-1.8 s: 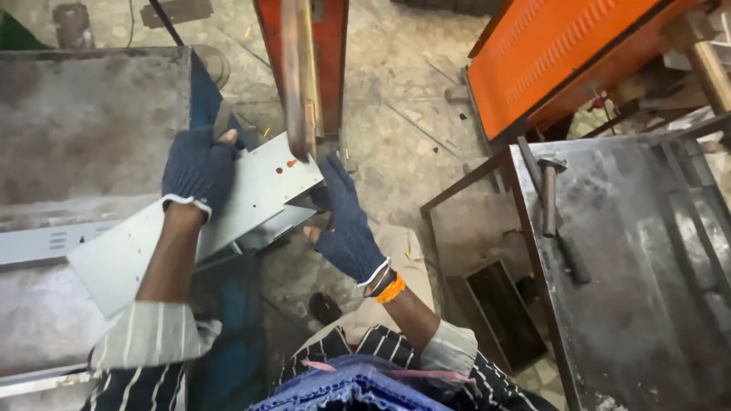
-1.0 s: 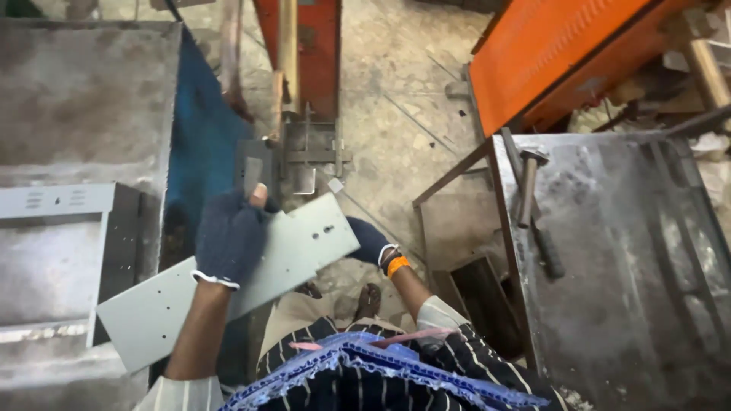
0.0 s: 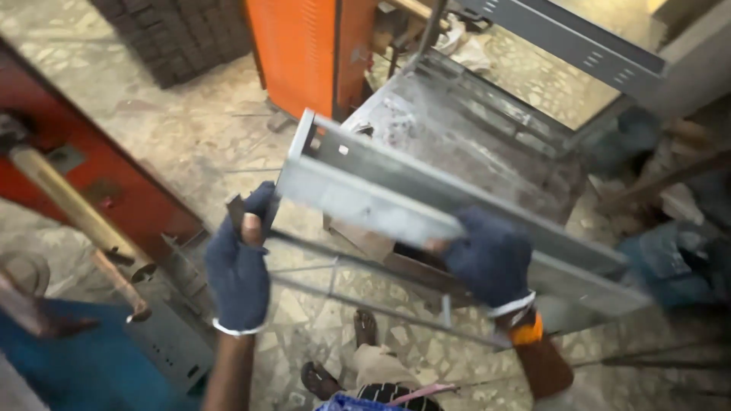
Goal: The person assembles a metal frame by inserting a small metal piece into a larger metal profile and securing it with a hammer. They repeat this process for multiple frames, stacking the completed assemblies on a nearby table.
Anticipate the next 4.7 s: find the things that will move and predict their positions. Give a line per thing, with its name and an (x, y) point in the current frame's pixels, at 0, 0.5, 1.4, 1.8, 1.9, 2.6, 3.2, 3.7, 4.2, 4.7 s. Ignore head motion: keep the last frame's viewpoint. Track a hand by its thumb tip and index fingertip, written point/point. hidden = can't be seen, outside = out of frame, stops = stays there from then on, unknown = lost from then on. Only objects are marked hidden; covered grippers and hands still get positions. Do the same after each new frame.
grey metal frame assembly: (440, 245) (508, 90) (546, 31) (543, 41) (546, 39) (399, 101) stops
small flat metal strip: (236, 213) (390, 172) (411, 114) (395, 125) (387, 127) (227, 266) (107, 408) outside (107, 403) (148, 319)
left hand: (251, 218)/(263, 194) (397, 175)/(402, 180) (418, 119)/(424, 129) (402, 129)/(410, 139) (394, 132)/(403, 141) (232, 270)/(246, 270) (118, 403)/(129, 401) outside (125, 399)/(114, 410) (161, 320)/(162, 330)
right hand: (435, 240)/(454, 224) (463, 76)/(481, 61) (481, 53)/(491, 27) (489, 49)/(497, 27) (491, 43)/(498, 18) (287, 217)/(278, 189) (228, 314)/(210, 293) (259, 290)/(250, 271) (253, 296)/(235, 274) (223, 311)/(209, 292)

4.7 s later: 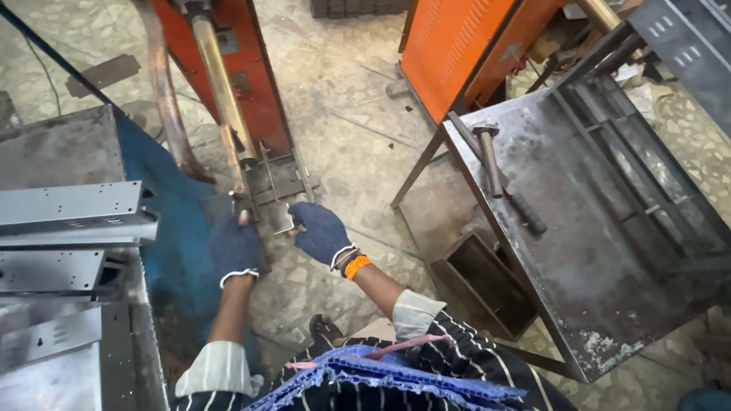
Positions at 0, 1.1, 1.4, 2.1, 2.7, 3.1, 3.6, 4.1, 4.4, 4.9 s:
grey metal frame assembly: (69, 365) (33, 404) (80, 366) (264, 299) (513, 278) (571, 271) (624, 258) (608, 271) (560, 282) (513, 300)
small flat metal strip: (238, 208) hidden hidden (378, 215) (384, 225) (384, 216) hidden hidden hidden (334, 243)
left hand: (246, 214)/(242, 222) (142, 344)/(133, 357) (206, 300)/(200, 302) (380, 222)/(377, 220) (389, 224)/(405, 248) (399, 218)/(402, 208) (466, 215)/(449, 172) (446, 232)/(427, 192) (391, 245)/(365, 215) (339, 240)/(338, 242)
right hand: (295, 233)/(292, 211) (261, 275)/(255, 256) (284, 270)/(279, 251) (372, 238)/(359, 234) (446, 230)/(419, 217) (493, 227)/(468, 211) (532, 197)/(506, 185) (513, 217)/(481, 204) (470, 232)/(445, 220) (436, 243)/(414, 228)

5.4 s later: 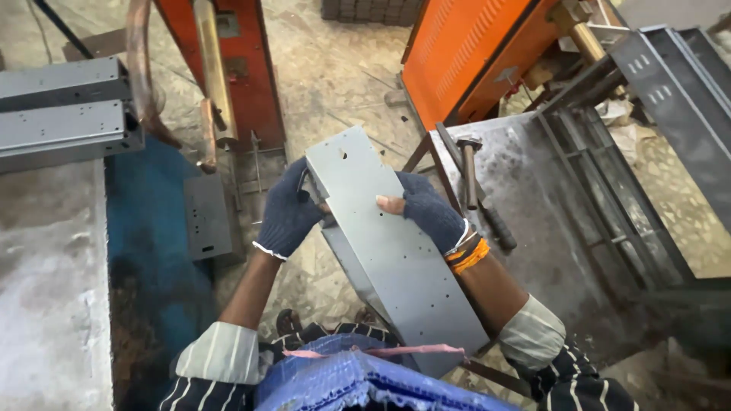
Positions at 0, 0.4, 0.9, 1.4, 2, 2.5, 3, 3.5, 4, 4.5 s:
grey metal frame assembly: (391, 251) (398, 251) (412, 251) (387, 225) (373, 229) (374, 225) (362, 215) (374, 213) (372, 215) (364, 224)
hammer: (469, 171) (469, 171) (469, 171) (469, 171) (469, 155) (468, 142) (480, 171) (447, 214) (462, 203) (484, 162)
small flat metal strip: hidden hidden hidden (373, 181) (373, 179) (368, 178) (393, 184) (407, 201) (410, 199) (396, 196)
left hand: (338, 204)/(316, 155) (349, 203)/(331, 157) (362, 203)/(348, 156) (373, 175)/(386, 205) (383, 174)/(374, 194) (379, 171)/(370, 192) (403, 184)/(385, 199) (418, 199)/(397, 208) (419, 199)/(398, 208) (407, 198)/(386, 209)
right hand: (381, 202)/(366, 191) (396, 200)/(381, 189) (416, 198)/(398, 185) (409, 204)/(403, 181) (472, 186)/(478, 176) (467, 156)/(476, 160) (495, 169)/(489, 152) (471, 212)/(461, 194) (480, 198)/(469, 186) (484, 163)/(485, 165)

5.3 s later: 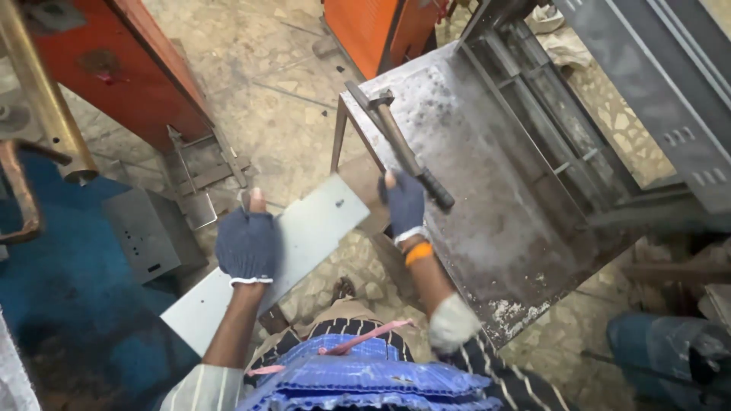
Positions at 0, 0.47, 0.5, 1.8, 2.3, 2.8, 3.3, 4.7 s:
grey metal frame assembly: (272, 263) (291, 235) (288, 234) (116, 273) (52, 294) (64, 287) (76, 283) (64, 288)
small flat metal strip: (247, 200) (222, 209) (218, 211) outside outside outside outside outside
left hand: (262, 195)/(259, 221) (222, 200)/(251, 232) (217, 202)/(246, 235) outside outside outside outside outside
right hand: (388, 174)/(383, 187) (304, 223)/(298, 205) (302, 224)/(296, 203) (90, 259)/(108, 230) (42, 315)/outside (49, 309)/outside (55, 309)/outside (53, 311)/outside

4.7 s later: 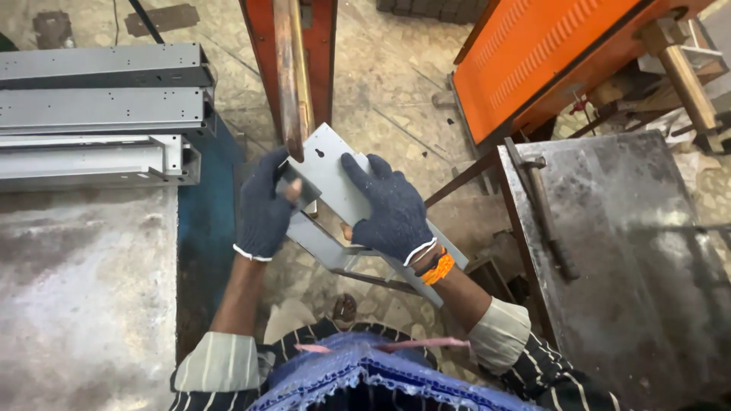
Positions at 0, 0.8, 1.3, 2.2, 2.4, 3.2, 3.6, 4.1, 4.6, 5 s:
grey metal frame assembly: (363, 217) (377, 221) (381, 223) (380, 217) (380, 219) (380, 219) (380, 220) (378, 221) (366, 221) (390, 219)
small flat metal strip: (292, 180) hidden hidden hidden hidden hidden hidden hidden hidden (324, 190)
left hand: (294, 177)/(291, 154) (317, 179)/(295, 151) (322, 176)/(297, 151) (331, 170)/(298, 152) (326, 179)/(300, 152) (326, 183)/(302, 150) (326, 175)/(300, 152) (327, 169)/(299, 148) (328, 181)/(289, 139) (343, 197)/(308, 157)
right hand: (347, 231)/(346, 159) (335, 219)/(334, 146) (335, 213)/(334, 147) (338, 215)/(337, 147) (337, 216)/(337, 147) (337, 217)/(336, 147) (336, 217)/(336, 148) (336, 213)/(334, 143) (323, 200)/(322, 132) (352, 214)/(343, 150)

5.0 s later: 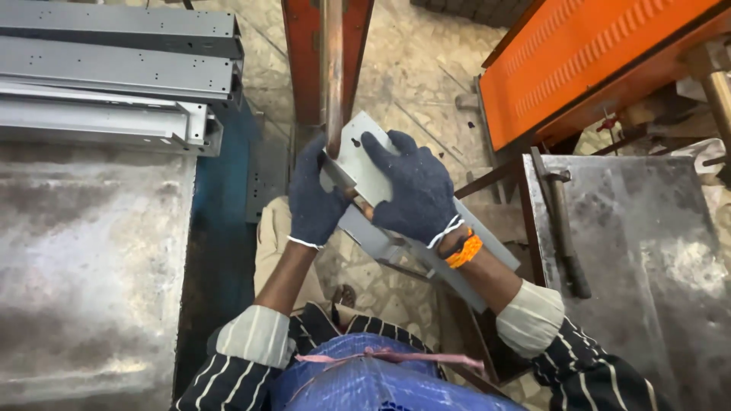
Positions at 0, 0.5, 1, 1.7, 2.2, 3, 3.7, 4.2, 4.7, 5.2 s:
grey metal frame assembly: (405, 215) (415, 196) (415, 191) (401, 230) (363, 230) (423, 296) (405, 277) (379, 297) (367, 255) (371, 248)
small flat metal strip: (339, 177) (343, 178) (343, 177) (338, 183) hidden hidden (325, 188) (412, 208) (408, 207) (416, 187)
left hand: (358, 186)/(327, 140) (363, 189)/(322, 150) (368, 187)/(322, 154) (360, 195)/(325, 147) (345, 196)/(328, 148) (352, 247)/(366, 214) (308, 205)/(313, 209) (395, 224)/(390, 224) (399, 232)/(406, 219) (410, 221)/(411, 208)
right hand: (367, 205)/(365, 137) (378, 202)/(363, 139) (384, 206)/(362, 141) (368, 224)/(367, 151) (348, 213)/(382, 142) (389, 281)/(419, 211) (467, 331)/(534, 239) (527, 295)/(582, 243) (431, 260)/(436, 254) (391, 253)/(394, 241)

